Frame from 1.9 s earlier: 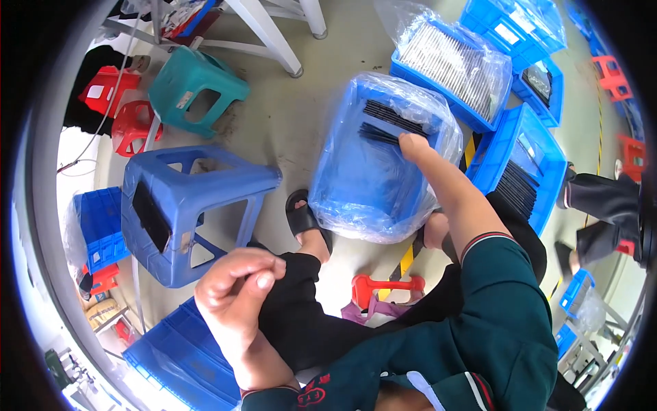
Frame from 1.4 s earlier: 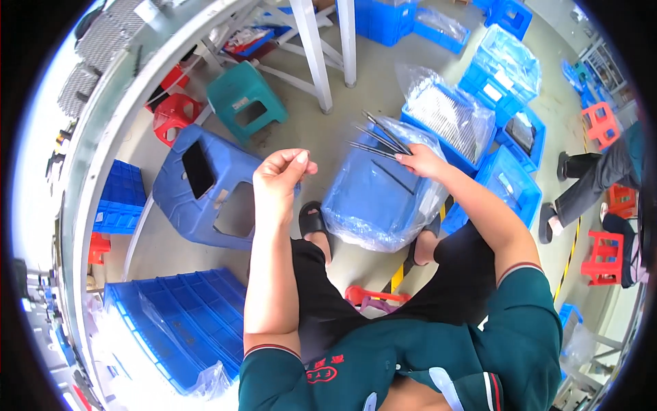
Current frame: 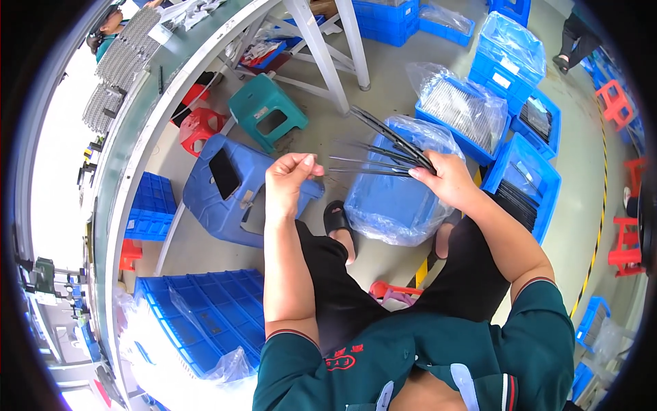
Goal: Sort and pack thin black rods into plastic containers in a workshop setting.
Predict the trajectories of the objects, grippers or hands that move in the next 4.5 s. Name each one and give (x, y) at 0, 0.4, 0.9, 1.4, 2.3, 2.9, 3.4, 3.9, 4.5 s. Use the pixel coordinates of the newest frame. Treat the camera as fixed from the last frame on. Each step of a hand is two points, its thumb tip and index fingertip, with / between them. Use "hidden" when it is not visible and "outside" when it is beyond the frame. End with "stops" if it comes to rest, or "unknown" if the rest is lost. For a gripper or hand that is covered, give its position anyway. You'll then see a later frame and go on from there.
bunch of thin black rods: (395, 152) (389, 158) (386, 163) (389, 159) (386, 161) (388, 167) (388, 169) (389, 165) (384, 172)
left hand: (316, 158)/(319, 159) (321, 162)/(324, 163) (310, 169)/(315, 168) (313, 170)/(318, 166) (324, 172)/(326, 169) (328, 167)/(332, 164) (323, 172)/(328, 173) (330, 168)/(334, 163) (324, 168)/(326, 162)

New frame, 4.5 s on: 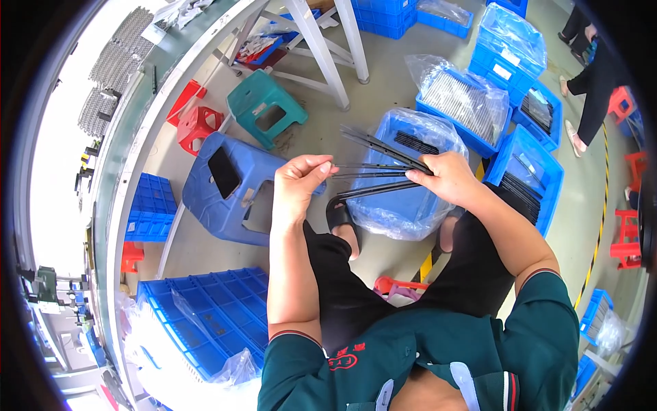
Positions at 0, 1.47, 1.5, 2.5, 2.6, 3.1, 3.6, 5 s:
bunch of thin black rods: (388, 167) (388, 209) (388, 210) (389, 204) (388, 206) (384, 210) (386, 212) (389, 213)
left hand: (327, 165)/(328, 158) (323, 172)/(326, 166) (322, 172)/(326, 167) (331, 171)/(333, 162) (333, 175)/(333, 165) (318, 169)/(317, 161) (338, 178)/(338, 171) (329, 180)/(333, 176)
right hand: (410, 175)/(430, 177) (410, 204)/(416, 224) (410, 205)/(416, 224) (412, 200)/(419, 219) (411, 202)/(419, 220) (407, 202)/(417, 223) (407, 204)/(418, 221) (410, 215)/(425, 222)

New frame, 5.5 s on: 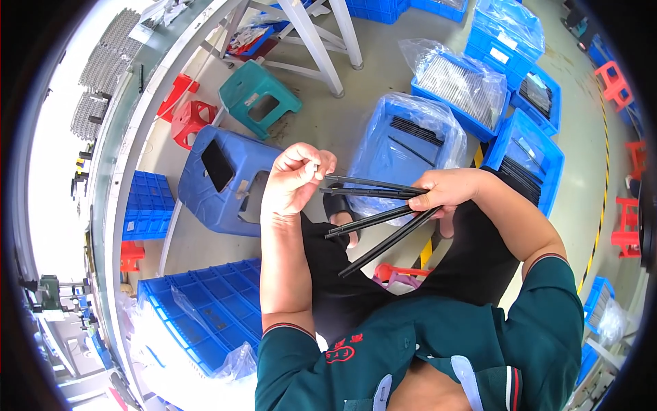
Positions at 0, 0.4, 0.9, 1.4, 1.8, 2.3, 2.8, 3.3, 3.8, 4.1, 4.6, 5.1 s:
bunch of thin black rods: (384, 206) (382, 203) (380, 201) (403, 175) (530, 150) (511, 191) (509, 191) hidden hidden hidden hidden hidden
bunch of thin black rods: hidden hidden hidden hidden hidden hidden hidden hidden (407, 138) (404, 146) (406, 152) (403, 147)
left hand: (312, 167)/(316, 162) (319, 169)/(323, 161) (330, 170)/(332, 160) (314, 142)/(313, 134) (335, 131)/(336, 126) (336, 138)/(338, 136) (347, 136)/(348, 133) (350, 149)/(350, 142) (319, 156)/(314, 159) (312, 158)/(305, 166) (316, 162)/(310, 165) (319, 168)/(319, 160)
right hand: (409, 206)/(421, 217) (408, 203)/(423, 213) (405, 200)/(424, 209) (432, 208)/(436, 190) (541, 172)/(548, 171) (519, 210)/(527, 205) (525, 209)/(527, 199) (448, 139)/(443, 135) (422, 157)/(425, 144) (420, 156)/(425, 142) (418, 155)/(426, 145) (417, 166)/(421, 156)

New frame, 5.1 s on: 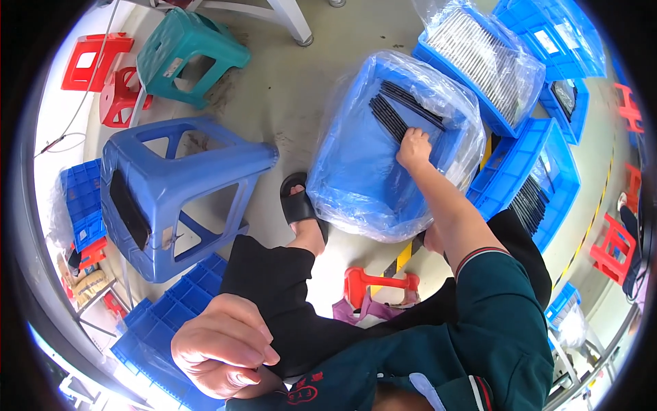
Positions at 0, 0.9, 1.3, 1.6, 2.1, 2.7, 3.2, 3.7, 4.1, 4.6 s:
bunch of thin black rods: (391, 119) (412, 137) (408, 145) (414, 140) (436, 115) (441, 197) (410, 240) (408, 237) (400, 254) (394, 251)
left hand: (266, 377)/(261, 356) (270, 339)/(266, 326) (256, 330)/(251, 315) (251, 319)/(252, 302) (222, 259)/(229, 242) (229, 272)/(242, 261) (267, 280)/(267, 266) (260, 272)/(255, 260) (289, 285)/(285, 275) (250, 272)/(249, 255)
right hand: (408, 147)/(414, 134) (425, 135)/(427, 132) (431, 151)/(433, 146) (437, 151)/(440, 145) (475, 178)/(481, 180) (458, 252)/(469, 249) (440, 270)/(458, 253) (438, 267)/(460, 249) (433, 273)/(463, 255) (433, 277)/(441, 272)

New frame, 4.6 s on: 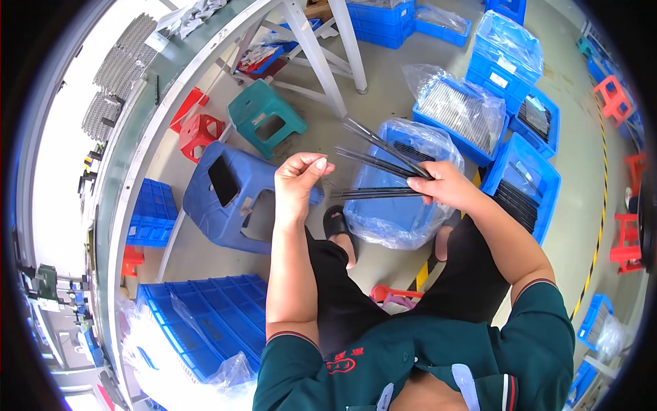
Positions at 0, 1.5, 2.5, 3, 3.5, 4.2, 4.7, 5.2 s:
bunch of thin black rods: (387, 167) (385, 190) (384, 191) (378, 198) (375, 201) (371, 211) (406, 171) (528, 192)
left hand: (323, 161)/(323, 158) (329, 176)/(325, 169) (316, 166)/(317, 161) (331, 179)/(331, 174) (322, 178)/(322, 171) (323, 176)/(323, 170) (306, 156)/(307, 150) (331, 157)/(334, 153)
right hand: (411, 181)/(419, 187) (407, 198)/(416, 207) (409, 197)/(416, 219) (405, 204)/(415, 226) (402, 206)/(414, 225) (400, 216)/(413, 226) (431, 204)/(443, 189) (534, 212)/(543, 211)

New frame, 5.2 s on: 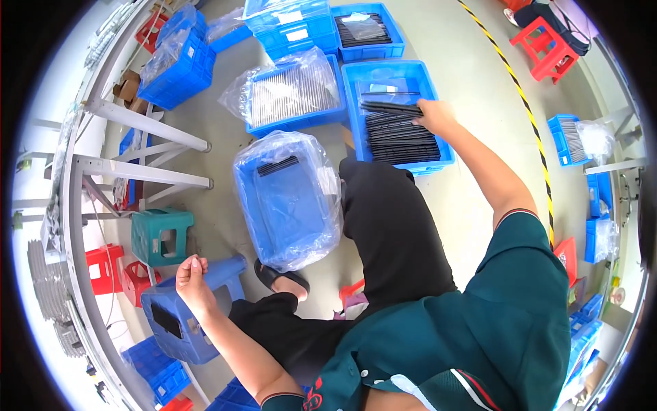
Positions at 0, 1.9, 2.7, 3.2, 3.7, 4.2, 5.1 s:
bunch of thin black rods: (277, 165) (279, 166) (280, 177) (301, 188) (222, 187) (214, 222) (207, 240)
left hand: (195, 261)/(195, 257) (187, 295)/(189, 295) (193, 298)/(189, 293) (191, 291)/(189, 287) (179, 271)/(181, 266) (176, 278)/(178, 273) (186, 282)/(189, 279)
right hand: (414, 121)/(423, 112) (303, 165)/(299, 157) (291, 167)/(294, 166) (314, 178)/(314, 176) (243, 186)/(257, 177) (245, 226)/(257, 222) (237, 228)/(248, 216)

